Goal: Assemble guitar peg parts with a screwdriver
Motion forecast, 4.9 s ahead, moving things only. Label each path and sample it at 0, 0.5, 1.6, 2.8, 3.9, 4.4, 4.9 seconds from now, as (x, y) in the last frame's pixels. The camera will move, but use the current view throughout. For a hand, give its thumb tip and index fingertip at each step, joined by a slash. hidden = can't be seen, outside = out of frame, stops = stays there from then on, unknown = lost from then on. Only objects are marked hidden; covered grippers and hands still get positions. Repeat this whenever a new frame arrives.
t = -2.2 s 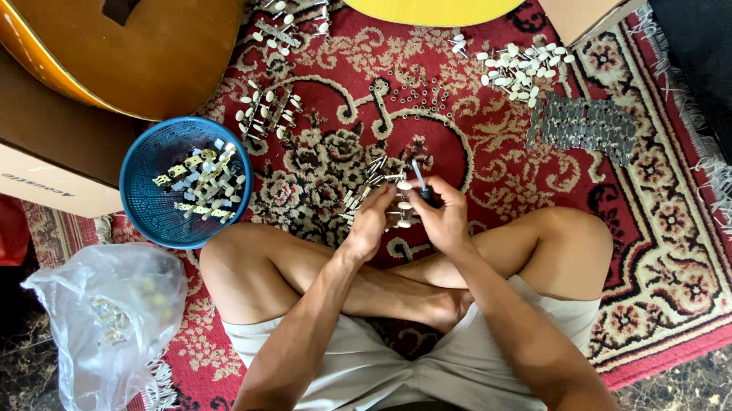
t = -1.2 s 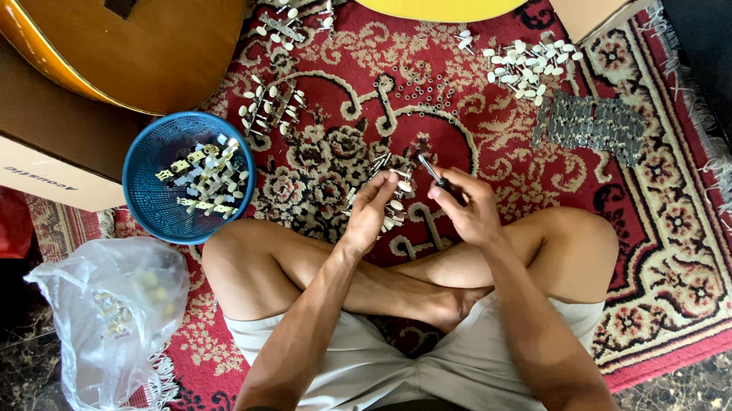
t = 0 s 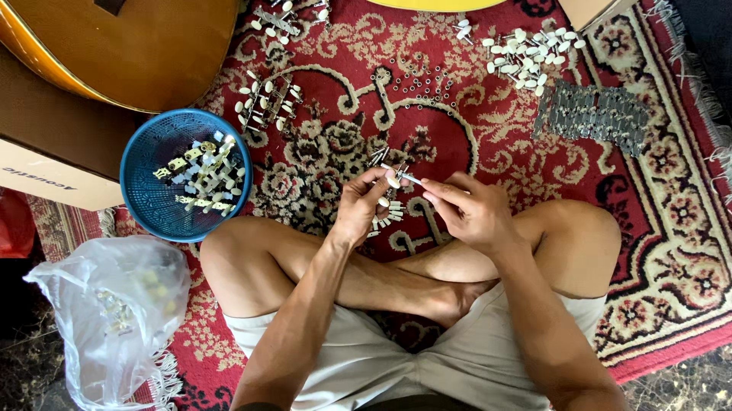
black-handled screwdriver: (428, 186) (432, 189) (462, 178) stops
assembled three-peg tuner strip: (383, 196) (384, 196) (402, 175) (383, 182) (392, 188) (374, 173) (296, 104)
left hand: (393, 170)/(401, 176) (393, 173)/(399, 178) (394, 185)/(401, 190) (386, 177)/(379, 163) (395, 185)/(389, 168) (375, 181)/(377, 163) (306, 117)/(300, 115)
right hand: (435, 193)/(420, 185) (430, 192)/(422, 182) (412, 198)/(409, 201) (405, 200)/(404, 207) (401, 198)/(407, 220) (424, 182)/(428, 191) (428, 183)/(429, 189)

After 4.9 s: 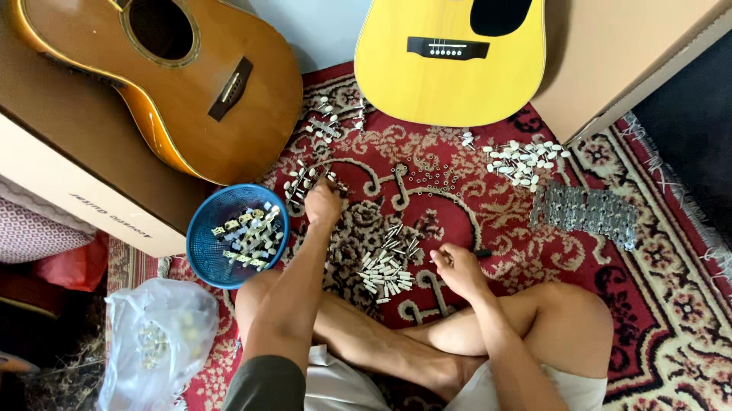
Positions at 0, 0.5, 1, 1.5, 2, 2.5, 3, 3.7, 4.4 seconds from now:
metal tuner mounting plate: hidden hidden hidden (638, 232) (636, 232) (669, 224) (427, 271) (369, 221) (369, 223)
left hand: (338, 195)/(334, 194) (341, 191)/(336, 190) (378, 239)/(372, 246) (378, 236)/(379, 226) (389, 240)/(388, 236) (392, 238)/(393, 234) (423, 280)/(429, 284) (370, 221)/(372, 222) (367, 222)/(372, 226)
right hand: (435, 256)/(436, 262) (431, 255)/(434, 257) (441, 252)/(443, 249) (639, 239)/(646, 237) (640, 243)/(645, 242) (667, 237)/(676, 234) (427, 272)/(427, 270) (432, 239)/(448, 250) (447, 228)/(449, 235)

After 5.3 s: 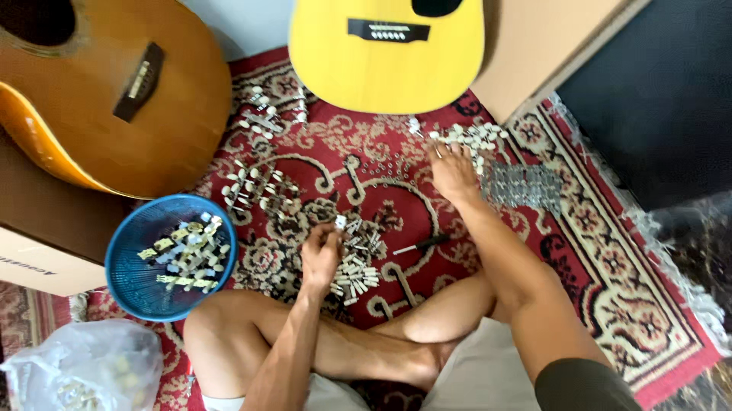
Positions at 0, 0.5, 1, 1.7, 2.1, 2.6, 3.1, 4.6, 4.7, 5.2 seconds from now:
metal tuner mounting plate: (339, 231) (342, 226) (367, 243) (367, 262) (376, 272) (378, 263) (380, 256) (322, 234) (322, 234) (333, 242)
tuning peg with white knob: hidden (440, 164) (423, 220) (392, 249) (388, 257) (391, 251) (391, 250) (332, 224) (332, 226) (341, 227)
left hand: (338, 233)/(345, 231) (341, 225)/(345, 221) (363, 242)/(349, 232) (364, 248)/(368, 245) (376, 260)/(378, 256) (377, 255)/(380, 253) (376, 249)/(380, 250) (323, 231)/(327, 233) (322, 231)/(325, 234) (332, 232)/(333, 234)
right hand: (435, 171)/(428, 149) (439, 187)/(435, 175) (420, 229)/(426, 213) (393, 257)/(394, 246) (389, 263)/(391, 251) (390, 256)/(390, 248) (391, 255)/(392, 247) (359, 228)/(358, 227) (356, 230)/(357, 228) (356, 227)/(351, 216)

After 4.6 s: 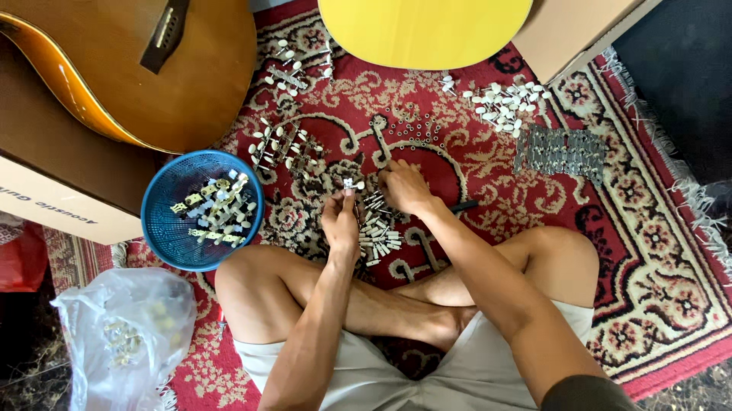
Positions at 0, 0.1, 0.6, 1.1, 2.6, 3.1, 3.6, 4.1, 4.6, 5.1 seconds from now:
metal tuner mounting plate: (348, 194) (348, 194) (358, 203) (385, 212) (401, 223) (400, 226) (402, 230) (403, 230) (402, 229) (397, 226)
tuning peg with white knob: (358, 185) (358, 186) (367, 188) (397, 198) (413, 211) (409, 208) (412, 211) (413, 210) (412, 210) (405, 204)
small metal string post: hidden hidden (379, 181) (426, 204) (405, 209) hidden hidden hidden hidden hidden
left hand: (349, 191)/(352, 194) (347, 192)/(351, 195) (358, 192)/(358, 195) (387, 201)/(389, 204) (406, 209)/(403, 209) (405, 210)/(403, 213) (403, 219)/(400, 219) (401, 218)/(400, 220) (401, 216)/(399, 218) (394, 213)/(393, 213)
right hand: (384, 191)/(383, 190) (382, 193)/(382, 191) (382, 189)/(378, 177) (426, 206)/(429, 203) (409, 215)/(407, 205) (410, 218)/(406, 206) (408, 220)/(408, 199) (410, 218)/(410, 193) (411, 218)/(410, 192) (442, 166)/(442, 160)

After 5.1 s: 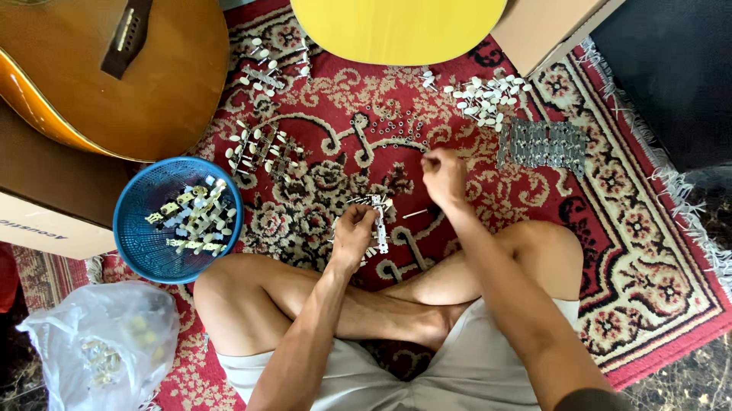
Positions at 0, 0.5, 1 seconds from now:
right hand: (423, 162)/(424, 157) (416, 164)/(420, 159) (413, 199)/(419, 191)

